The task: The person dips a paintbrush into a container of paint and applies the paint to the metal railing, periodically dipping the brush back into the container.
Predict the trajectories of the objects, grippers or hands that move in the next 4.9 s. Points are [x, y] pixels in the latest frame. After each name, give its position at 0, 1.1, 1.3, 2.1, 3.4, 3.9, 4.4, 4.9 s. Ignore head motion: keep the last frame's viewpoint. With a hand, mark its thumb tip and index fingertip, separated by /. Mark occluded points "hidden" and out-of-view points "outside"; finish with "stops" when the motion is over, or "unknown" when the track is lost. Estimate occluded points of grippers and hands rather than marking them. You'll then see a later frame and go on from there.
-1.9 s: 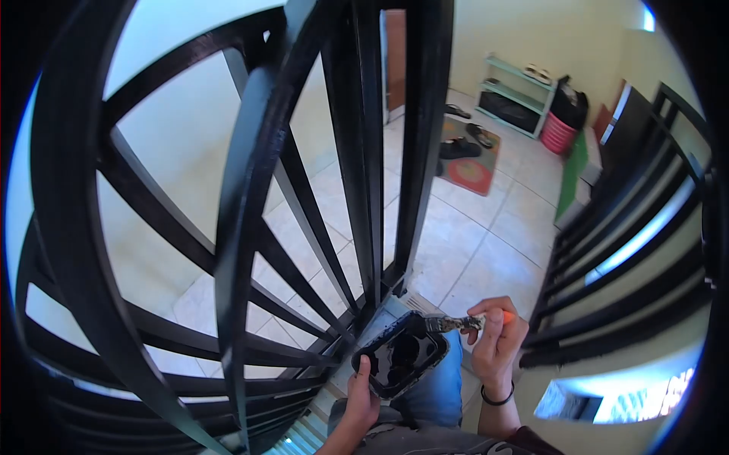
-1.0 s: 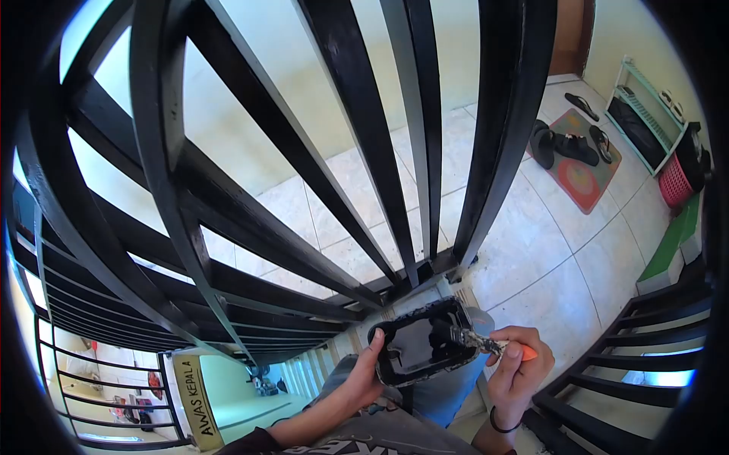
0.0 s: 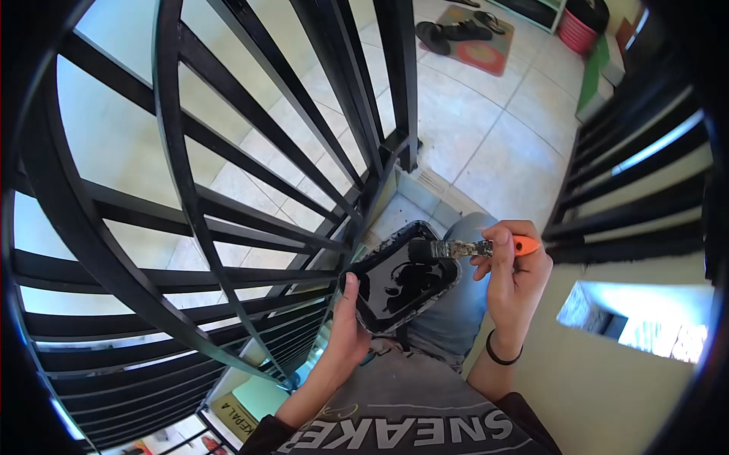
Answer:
paintbrush with orange-tipped handle: [473, 248] [446, 252] [449, 235] [470, 200] [441, 229] [443, 229] [442, 232] [435, 214]
black rectangular paint container: [401, 278] [397, 270] [404, 252] [423, 224] [407, 232] [408, 232] [403, 232] [401, 232]
left hand: [349, 276]/[376, 272] [351, 257]/[372, 260] [362, 234]/[381, 242] [375, 215]/[396, 220] [375, 228]/[389, 226] [374, 229]/[390, 228] [370, 231]/[385, 228] [367, 231]/[383, 228]
right hand: [495, 230]/[489, 237] [448, 258]/[451, 257] [444, 243]/[451, 237] [464, 204]/[476, 202] [444, 229]/[448, 228] [447, 224]/[450, 229] [464, 222]/[453, 231] [462, 201]/[445, 212]

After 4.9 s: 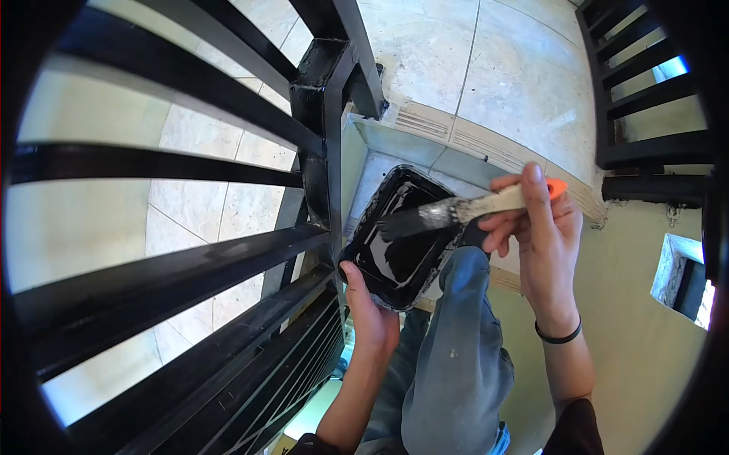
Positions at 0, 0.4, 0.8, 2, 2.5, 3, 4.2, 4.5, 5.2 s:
paintbrush with orange-tipped handle: [473, 208] [351, 181] [345, 191] [340, 171] [314, 161] [341, 150] [233, 90] [362, 165] [347, 188]
black rectangular paint container: [402, 237] [385, 279] [387, 274] [397, 268] hidden hidden [410, 262] [414, 266] [403, 282]
left hand: [340, 265]/[368, 236] [348, 262]/[372, 245] [353, 266]/[374, 250] [361, 261]/[380, 251] unknown
right hand: [532, 166]/[490, 194] [361, 152]/[350, 178] [355, 169]/[351, 186] [346, 149]/[342, 170] [329, 136]/[318, 165] [370, 87]/[345, 147] outside/[264, 64] [363, 146]/[362, 160] [348, 184]/[346, 185]

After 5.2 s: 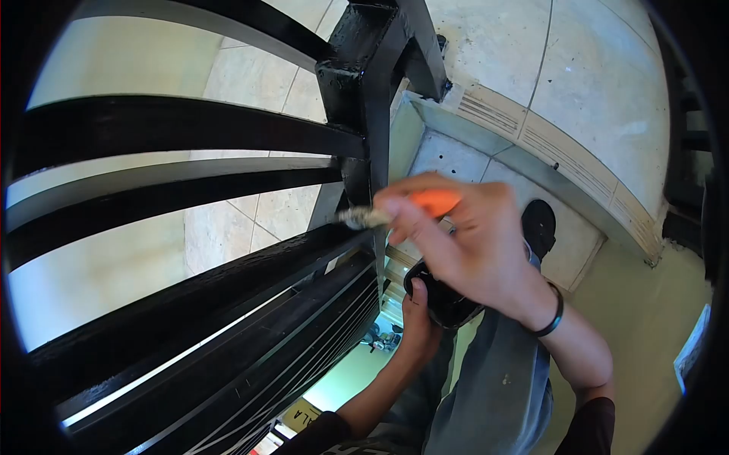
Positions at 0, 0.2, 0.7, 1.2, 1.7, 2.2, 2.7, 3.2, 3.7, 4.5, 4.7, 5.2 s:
paintbrush with orange-tipped handle: [390, 213] [404, 215] [459, 262] [392, 264] [469, 279] [379, 256] [375, 256] [360, 265] [358, 262] [361, 260] [374, 255] [378, 256]
black rectangular paint container: [444, 291] [448, 284] [459, 279] [438, 295] [453, 271] [434, 291] [433, 294] [431, 300] [433, 298] [442, 302] [452, 299] [454, 305]
left hand: [414, 277]/[437, 266] [408, 279]/[432, 266] [405, 287]/[432, 272] [395, 295]/[422, 277] [403, 278]/[428, 266] [399, 284]/[424, 272] [401, 282]/[425, 271] [399, 288]/[422, 276] [392, 294]/[419, 278] [403, 294]/[428, 278] [412, 292]/[436, 278] [418, 294]/[441, 277]
right hand: [390, 211]/[391, 205] [410, 210]/[409, 207] [492, 256]/[473, 236] [395, 260]/[392, 244] [506, 283]/[495, 260] [371, 271]/[383, 248] [368, 272]/[377, 250] [358, 275]/[358, 259] [348, 273]/[369, 262] [349, 275]/[372, 260] [359, 268]/[385, 256] [363, 269]/[392, 258]

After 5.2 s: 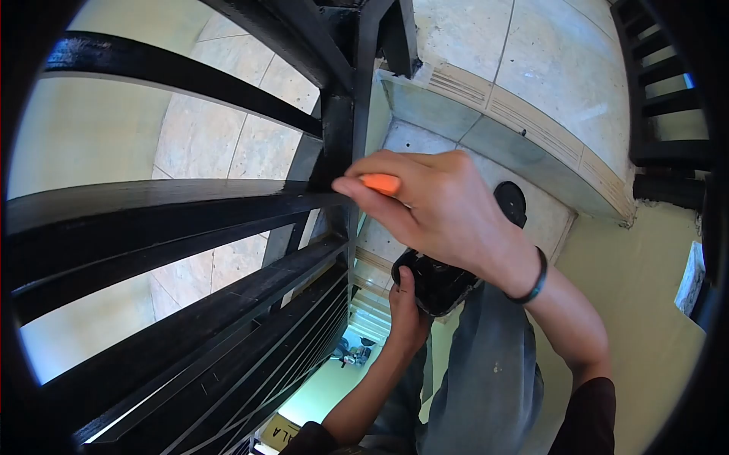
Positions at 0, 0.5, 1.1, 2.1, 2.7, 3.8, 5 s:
paintbrush with orange-tipped handle: [369, 182] [384, 177] [460, 168] [404, 210] [405, 199] [420, 169] [377, 136]
black rectangular paint container: [439, 278] [437, 276] [446, 256] [424, 266] [426, 262] [430, 256] [434, 253]
left hand: [400, 266]/[420, 252] [397, 268]/[420, 254] [397, 266]/[419, 256] [381, 267]/[405, 254] [384, 265]/[408, 256] [389, 264]/[411, 254] [402, 237]/[420, 235]
right hand: [353, 195]/[383, 187] [356, 190]/[388, 184] [475, 151]/[464, 149] [396, 226]/[401, 205] [390, 240]/[413, 207] [401, 241]/[429, 173] [371, 150]/[372, 136]

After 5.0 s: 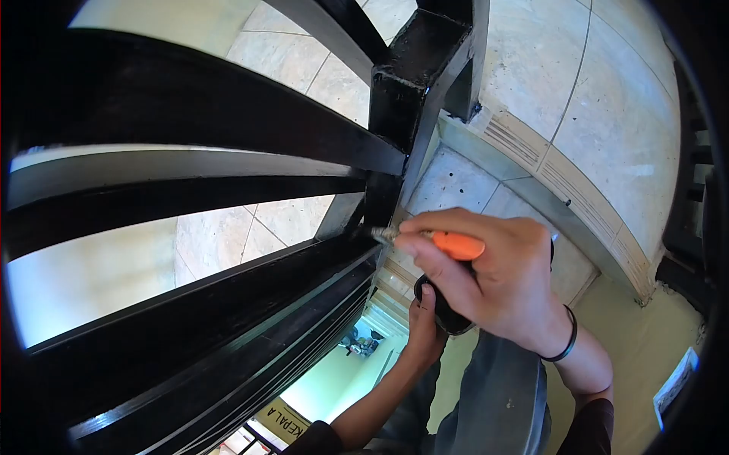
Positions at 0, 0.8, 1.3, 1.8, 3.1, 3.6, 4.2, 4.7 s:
paintbrush with orange-tipped handle: [419, 239] [470, 235] [457, 227] [429, 209] [460, 256] [454, 281] [435, 304] [589, 440]
black rectangular paint container: [453, 303] [464, 289] [462, 284] [459, 278] [454, 301] [437, 311] [425, 322] [416, 343]
left hand: [427, 285]/[444, 280] [433, 276]/[450, 267] [431, 266]/[448, 260] [436, 265]/[454, 260] [418, 290]/[444, 277] [397, 308]/[423, 289] [387, 318]/[413, 298] [358, 352]/[389, 327]
right hand: [410, 256]/[415, 236] [482, 225]/[473, 216] [475, 206]/[459, 212] [452, 184]/[427, 199] [491, 242]/[464, 241] [462, 292]/[460, 268] [428, 308]/[438, 294] unknown

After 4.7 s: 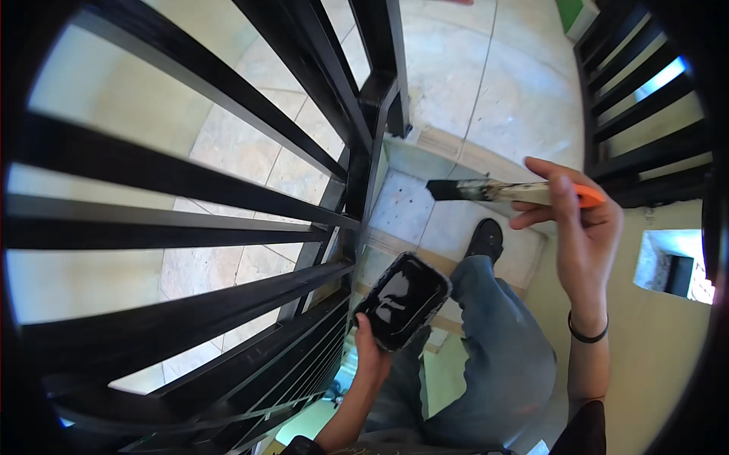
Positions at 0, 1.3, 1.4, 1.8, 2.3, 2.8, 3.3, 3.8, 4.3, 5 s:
paintbrush with orange-tipped handle: [513, 192] [611, 411] [610, 412] [508, 280] [392, 206] [394, 195] [385, 211] [394, 219] [395, 214] [418, 242]
black rectangular paint container: [402, 301] [373, 408] [377, 407] [366, 397] [356, 389] [351, 386] [348, 383] [340, 383] [336, 386] [337, 392]
left hand: [357, 315]/[376, 299] [316, 427]/[348, 393] [317, 426]/[349, 392] [307, 419]/[336, 383] [302, 410]/[323, 374] [294, 410]/[318, 372] [289, 405]/[313, 368] [281, 405]/[307, 369] [280, 407]/[306, 374] [281, 414]/[308, 380]

